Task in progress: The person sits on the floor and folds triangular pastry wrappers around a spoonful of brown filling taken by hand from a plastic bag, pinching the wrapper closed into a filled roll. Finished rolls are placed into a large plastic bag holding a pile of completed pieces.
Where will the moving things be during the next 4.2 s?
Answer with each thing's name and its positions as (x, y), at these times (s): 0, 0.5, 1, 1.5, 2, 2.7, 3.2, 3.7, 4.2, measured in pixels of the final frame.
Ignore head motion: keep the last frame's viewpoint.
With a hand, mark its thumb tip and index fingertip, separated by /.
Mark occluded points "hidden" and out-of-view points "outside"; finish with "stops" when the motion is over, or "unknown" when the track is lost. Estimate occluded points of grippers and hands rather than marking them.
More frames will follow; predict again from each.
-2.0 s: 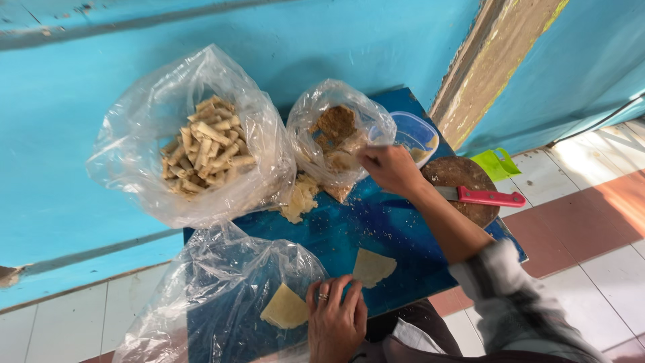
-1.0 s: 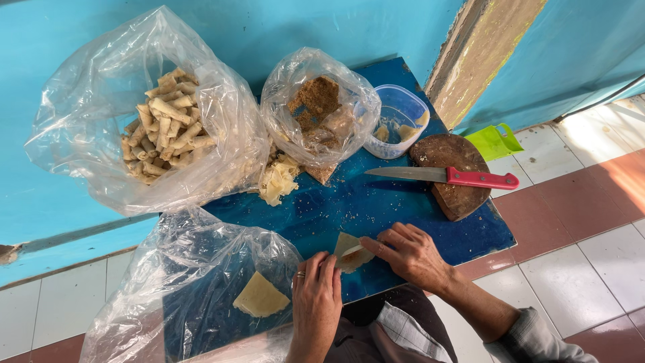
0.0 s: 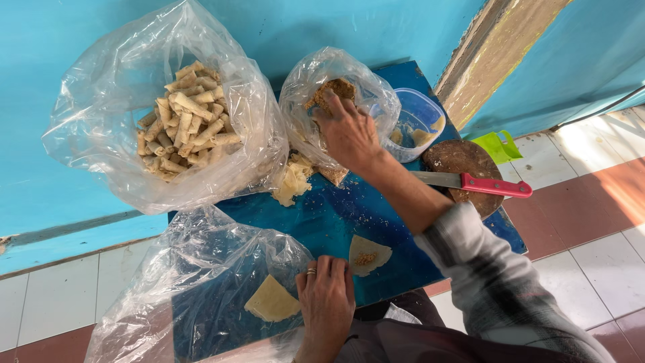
triangular pastry wrapper: (368, 255) (367, 255) (365, 254) (360, 248) (360, 247) (359, 245) (358, 243) (356, 241) (354, 235)
small plastic spoon: (347, 182) (318, 124) stops
left hand: (348, 271)/(344, 270) (354, 265)/(352, 261) (365, 277)/(358, 259) (354, 264)/(354, 253) (355, 262)/(352, 250) (356, 252)/(353, 251) (353, 258)/(352, 249) (351, 258)/(351, 244) (350, 247)/(346, 233)
right hand: (325, 123)/(313, 106) (383, 256)/(387, 249) (377, 274)/(377, 253) (367, 264)/(363, 255) (368, 266)/(365, 255) (365, 260)/(366, 251) (364, 259)/(364, 249) (365, 254)/(363, 241) (365, 246)/(357, 230)

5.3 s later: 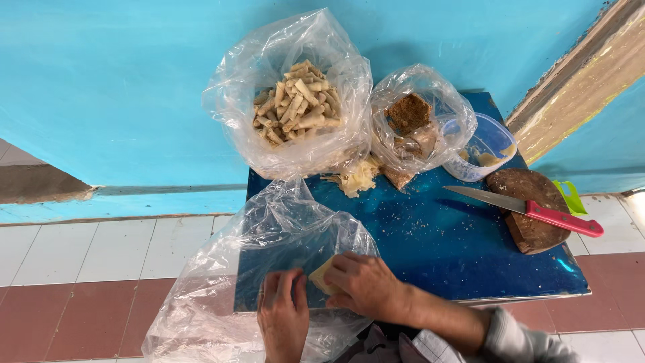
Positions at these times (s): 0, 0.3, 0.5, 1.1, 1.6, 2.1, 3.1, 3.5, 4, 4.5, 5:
stack of pastry wrappers: (322, 276) (326, 266) (324, 264) (345, 279) (349, 274) (354, 284) (339, 279) (307, 274) (300, 272) stops
triangular pastry wrapper: hidden hidden hidden hidden hidden hidden (376, 270) (408, 248) (412, 257) (412, 257) (418, 264)
left hand: (304, 278)/(298, 270) (312, 284)/(312, 283) (322, 275)/(325, 275) (343, 279)/(341, 282) (348, 280)/(348, 282) (353, 283)/(351, 282) (324, 280)/(325, 276) (294, 270)/(288, 270) (375, 288)/(376, 271) (416, 299)/(407, 272) (420, 300)/(417, 269)
right hand: (329, 306)/(329, 282) (337, 278)/(337, 271) (337, 289)/(333, 278) (359, 275)/(351, 273) (363, 293)/(360, 279) (373, 274)/(367, 272) (394, 257)/(387, 259) (414, 265)/(411, 257) (468, 199)/(482, 173) (467, 191)/(471, 176) (468, 190)/(469, 167)

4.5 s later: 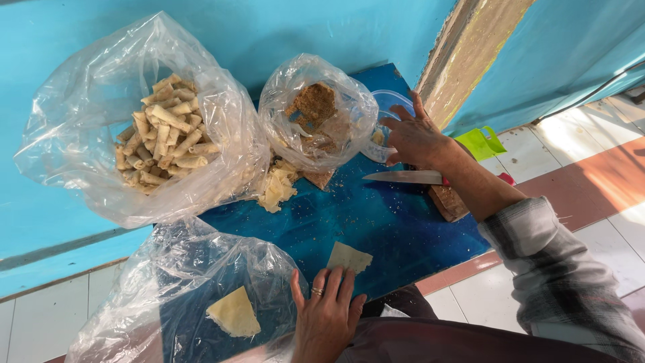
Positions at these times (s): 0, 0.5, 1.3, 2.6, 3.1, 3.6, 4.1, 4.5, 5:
small plastic spoon: (299, 130) (299, 130) (299, 130) hidden hidden hidden hidden hidden (307, 116)
left hand: (362, 298)/(349, 273) (366, 300)/(356, 269) (374, 301)/(366, 277) (269, 314)/(264, 301) (294, 317)/(293, 303) (330, 259)/(329, 246) (345, 262)/(333, 259) (340, 257)/(334, 260) (337, 269)/(334, 264)
right hand: (392, 170)/(392, 153) (392, 170)/(388, 146) (376, 259)/(349, 253) (338, 166)/(330, 152) (316, 111)/(315, 106) (315, 123)/(317, 120) (305, 109)/(305, 108) (305, 120)/(304, 121) (321, 110)/(319, 112)

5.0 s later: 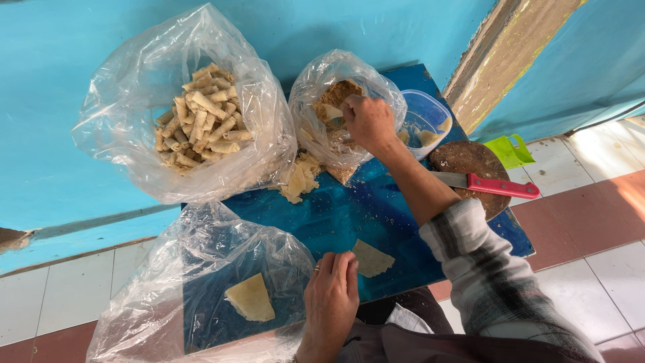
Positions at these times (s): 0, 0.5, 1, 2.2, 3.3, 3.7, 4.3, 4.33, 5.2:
triangular pastry wrapper: (371, 259) (371, 259) (371, 259) (371, 260) (369, 260) (369, 260) (365, 257) (365, 257) (359, 251)
small plastic spoon: (334, 112) (346, 120) (374, 212) (377, 255) (332, 122) stops
left hand: (354, 263)/(351, 258) (350, 267)/(347, 264) (346, 261)/(345, 248) (369, 272)/(367, 257) (353, 273)/(348, 258) (350, 270)/(343, 267) (360, 272)/(353, 257) (360, 273)/(353, 256) (356, 262)/(356, 259)
right hand: (348, 106)/(346, 109) (362, 113)/(359, 111) (402, 206)/(394, 203) (400, 256)/(397, 247) (338, 119)/(336, 111) (381, 250)/(386, 242) (373, 269)/(378, 255) (373, 271)/(377, 254) (365, 261)/(369, 253)

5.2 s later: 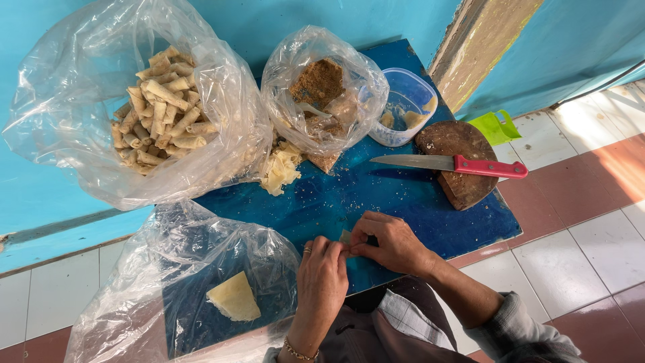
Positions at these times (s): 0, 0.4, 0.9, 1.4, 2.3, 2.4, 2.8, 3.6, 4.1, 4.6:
triangular pastry wrapper: (346, 242) (348, 240) (347, 239) (344, 239) (345, 241) (346, 242) (352, 240) (344, 234) (349, 246) (347, 259)
left hand: (343, 253)/(342, 250) (343, 254)/(341, 245) (341, 250)/(340, 248) (342, 254)/(343, 243) (345, 252)/(342, 245) (342, 250)/(340, 245) (347, 251)/(342, 245) (344, 244)/(337, 230) (348, 250)/(342, 240) (344, 264)/(341, 251)
right hand: (352, 251)/(355, 243) (354, 258)/(351, 249) (357, 256)/(353, 249) (352, 248)/(353, 239) (354, 247)/(346, 238) (357, 256)/(346, 244) (355, 251)/(355, 236) (353, 239)/(348, 225) (354, 253)/(348, 239) (354, 271)/(350, 251)

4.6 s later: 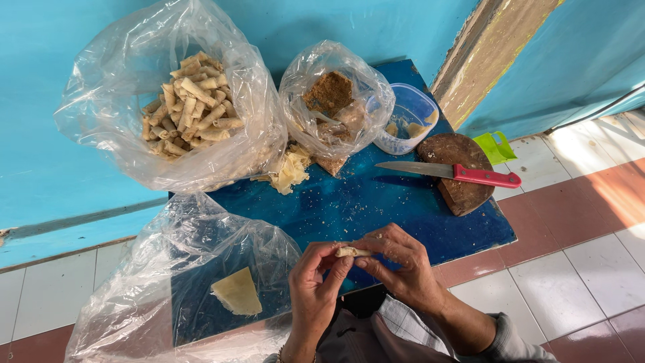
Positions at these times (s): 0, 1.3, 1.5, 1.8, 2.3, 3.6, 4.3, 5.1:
triangular pastry wrapper: (353, 252) (340, 251) (342, 251) (347, 255) (347, 261) (345, 271) (348, 263) hidden
left hand: (349, 257)/(347, 246) (336, 253)/(333, 238) (338, 256)/(333, 236) (343, 258)/(337, 240) (342, 263)/(336, 239) (352, 276)/(333, 249) (346, 272)/(338, 251) (138, 136)/(130, 116)
right hand: (359, 265)/(355, 246) (397, 161)/(393, 143) (379, 254)/(358, 233) (371, 266)/(351, 247) (379, 260)/(358, 262) (355, 277)/(360, 260) (357, 273)/(366, 260) (371, 249)/(375, 236)

